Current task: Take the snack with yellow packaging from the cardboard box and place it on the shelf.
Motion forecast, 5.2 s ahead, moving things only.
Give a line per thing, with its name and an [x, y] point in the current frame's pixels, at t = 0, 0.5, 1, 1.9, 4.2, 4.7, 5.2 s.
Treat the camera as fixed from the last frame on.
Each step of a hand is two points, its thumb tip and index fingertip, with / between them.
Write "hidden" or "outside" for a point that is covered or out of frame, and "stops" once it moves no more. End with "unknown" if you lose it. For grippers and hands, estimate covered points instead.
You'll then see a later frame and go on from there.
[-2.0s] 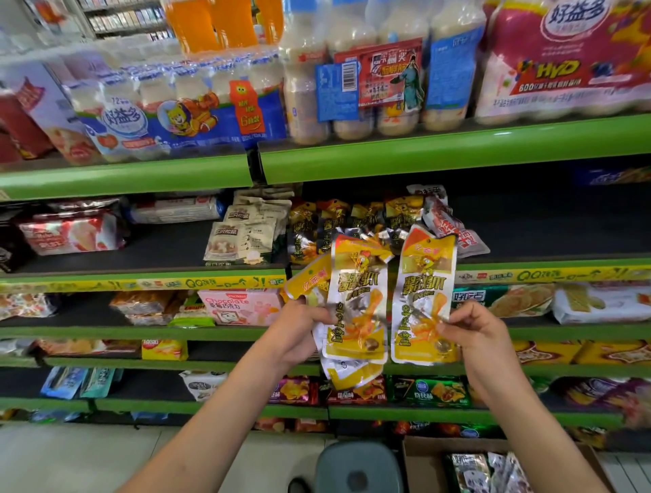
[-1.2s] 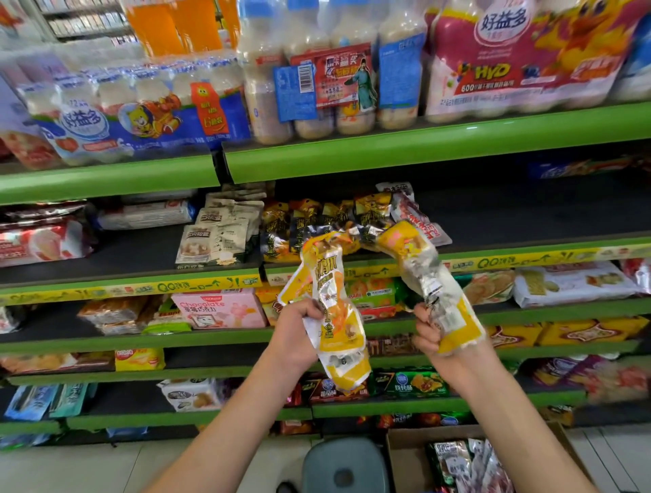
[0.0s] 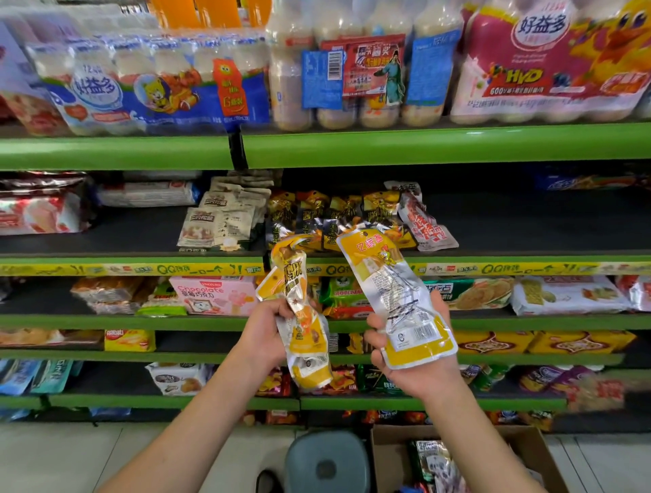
yellow snack pouch: [397, 298] [384, 257] [313, 210] hidden hidden hidden hidden
yellow snack pouch: [300, 302] [281, 281] [266, 272] [366, 272] [409, 295] [385, 295] [388, 292]
yellow snack pouch: [285, 310] [264, 290] [247, 285] [310, 295] [340, 309] [325, 297] [309, 289]
left hand: [294, 320]/[304, 299] [275, 304]/[280, 289] [259, 299]/[263, 281] [317, 281]/[319, 267] [317, 264]/[332, 265] [319, 254]/[340, 277] [303, 266]/[297, 251]
right hand: [419, 290]/[368, 301] [402, 248]/[365, 254] [291, 202]/[326, 196] [378, 272]/[376, 258] [418, 276]/[384, 271] [366, 347]/[381, 314] [366, 364]/[387, 335]

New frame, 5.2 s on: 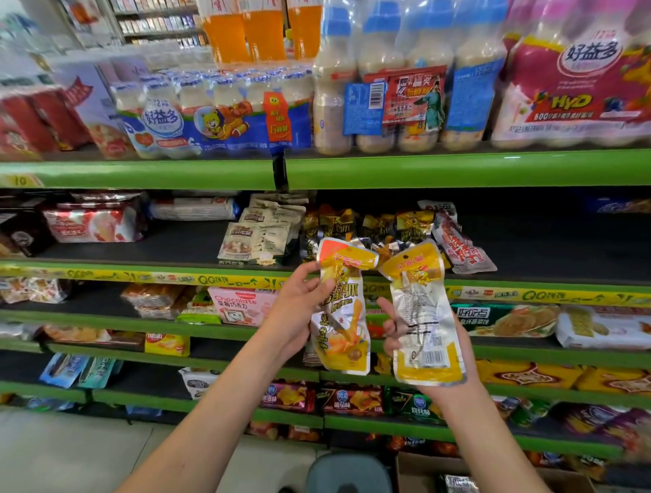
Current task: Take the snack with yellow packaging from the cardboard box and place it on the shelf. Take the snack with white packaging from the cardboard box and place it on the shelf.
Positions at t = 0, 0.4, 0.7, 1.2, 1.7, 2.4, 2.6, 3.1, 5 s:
yellow snack pouch: [422, 315] [415, 307] [413, 294] [410, 244] [411, 242] [406, 243] [406, 240] [411, 238] [411, 238]
yellow snack pouch: [342, 307] [336, 304] [337, 289] [354, 248] [368, 242] [362, 245] [361, 241] stops
left hand: [336, 283]/[330, 268] [322, 276]/[321, 268] [321, 260]/[321, 250] [337, 220]/[341, 212] [353, 212]/[351, 210] [348, 281]/[365, 243] [347, 270]/[363, 247] [407, 342]/[413, 345] outside
right hand: [397, 388]/[419, 359] [387, 370]/[417, 311] [389, 334]/[402, 290] [418, 231]/[412, 211] [405, 246]/[414, 229] [402, 253]/[408, 230] [403, 249]/[406, 234] [442, 363]/[436, 353] outside

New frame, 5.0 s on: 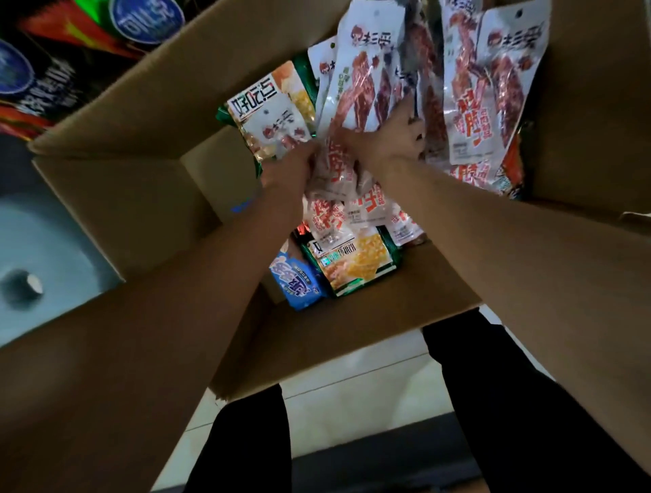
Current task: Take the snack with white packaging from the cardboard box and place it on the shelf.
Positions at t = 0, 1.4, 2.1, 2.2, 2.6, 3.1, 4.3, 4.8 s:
bunch of white snack packets: [364, 112] [403, 144] hidden hidden hidden hidden hidden hidden
left hand: [327, 143]/[303, 159] [371, 194]/[354, 127] unknown
right hand: [328, 125]/[408, 94] [368, 189]/[369, 197] unknown

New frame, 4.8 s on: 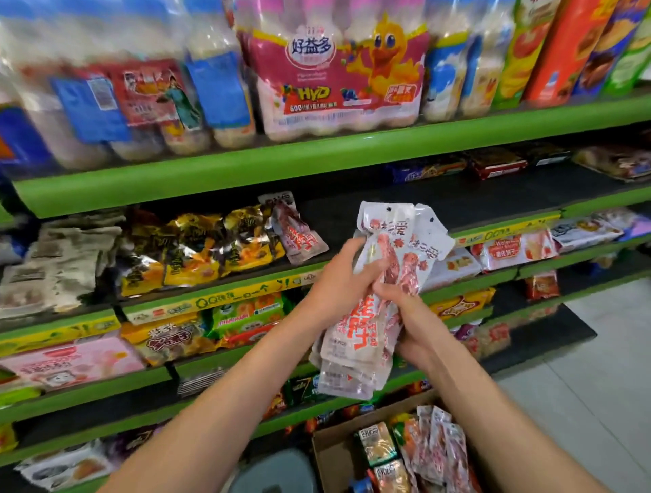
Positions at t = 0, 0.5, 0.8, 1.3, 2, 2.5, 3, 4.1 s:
white and red snack packet: [294, 229] [294, 229] [298, 224] [326, 220] [343, 279] [336, 301] [333, 294] [333, 292]
bunch of white snack packets: [378, 300] [392, 276] [414, 268] [445, 269] [420, 290] [410, 306] [412, 304] [420, 301]
white and red snack packet: [370, 285] [393, 263] [414, 254] [444, 257] [414, 281] [404, 300] [408, 296] [417, 290]
left hand: [384, 258]/[369, 238] [328, 225]/[318, 220] [311, 226]/[289, 222] [340, 222]/[330, 220] [350, 287]/[347, 266] [342, 305]/[338, 280] [337, 299]/[336, 275] [323, 290]/[327, 273]
right hand: [369, 288]/[361, 277] [390, 268]/[375, 261] [413, 258]/[396, 252] [442, 259]/[425, 255] [414, 285]/[402, 280] [406, 306]/[391, 299] [410, 305]/[395, 297] [417, 296]/[404, 289]

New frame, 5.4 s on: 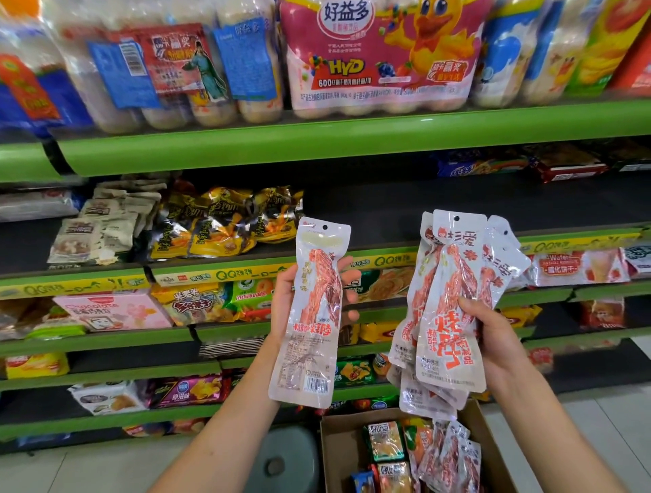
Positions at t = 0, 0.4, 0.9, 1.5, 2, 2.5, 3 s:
white and red snack packet: [312, 311] [324, 308] [328, 298] [344, 216] [333, 210] stops
bunch of white snack packets: [453, 310] [458, 313] [460, 313] [473, 313] [454, 318] [447, 314] [450, 312]
white and red snack packet: [454, 300] [458, 301] [460, 302] [473, 303] [454, 308] [442, 303] [439, 301]
left hand: [311, 265]/[358, 264] [329, 261]/[373, 263] [331, 252]/[370, 257] [369, 184]/[343, 187] [357, 224]/[341, 220] [431, 249]/[422, 261] [443, 300]/[427, 298]
right hand: [451, 305]/[437, 292] [457, 307]/[443, 294] [459, 308]/[444, 294] [470, 308]/[453, 294] [451, 311]/[438, 302] [440, 308]/[429, 298] [441, 303]/[427, 291]

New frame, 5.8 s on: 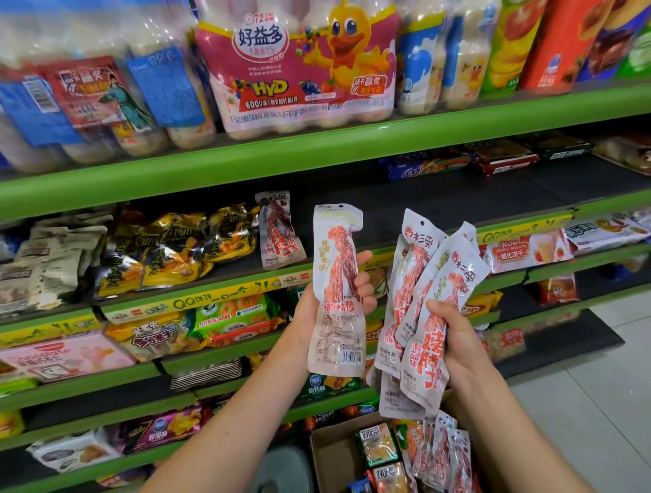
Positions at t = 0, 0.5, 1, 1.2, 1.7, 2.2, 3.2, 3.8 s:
bunch of white snack packets: [429, 317] [433, 317] [429, 314] [427, 312] [415, 305] [422, 310] stops
white and red snack packet: [338, 290] [346, 237] [316, 216] [317, 214] [312, 217] stops
white and red snack packet: [406, 290] [410, 290] [404, 291] [400, 288] [383, 281] [370, 283] [357, 293] [331, 282]
left hand: [361, 265]/[379, 266] [342, 231]/[349, 221] [311, 204]/[307, 209] [338, 225]/[329, 217] [402, 262]/[385, 257] [368, 272]/[370, 276] [354, 284]/[354, 268] [341, 248]/[361, 261]
right hand: [419, 306]/[409, 291] [421, 304]/[412, 292] [415, 305]/[404, 294] [414, 303]/[403, 293] [399, 296]/[391, 286] [407, 297]/[397, 292] [407, 305]/[397, 301] [411, 300]/[401, 292]

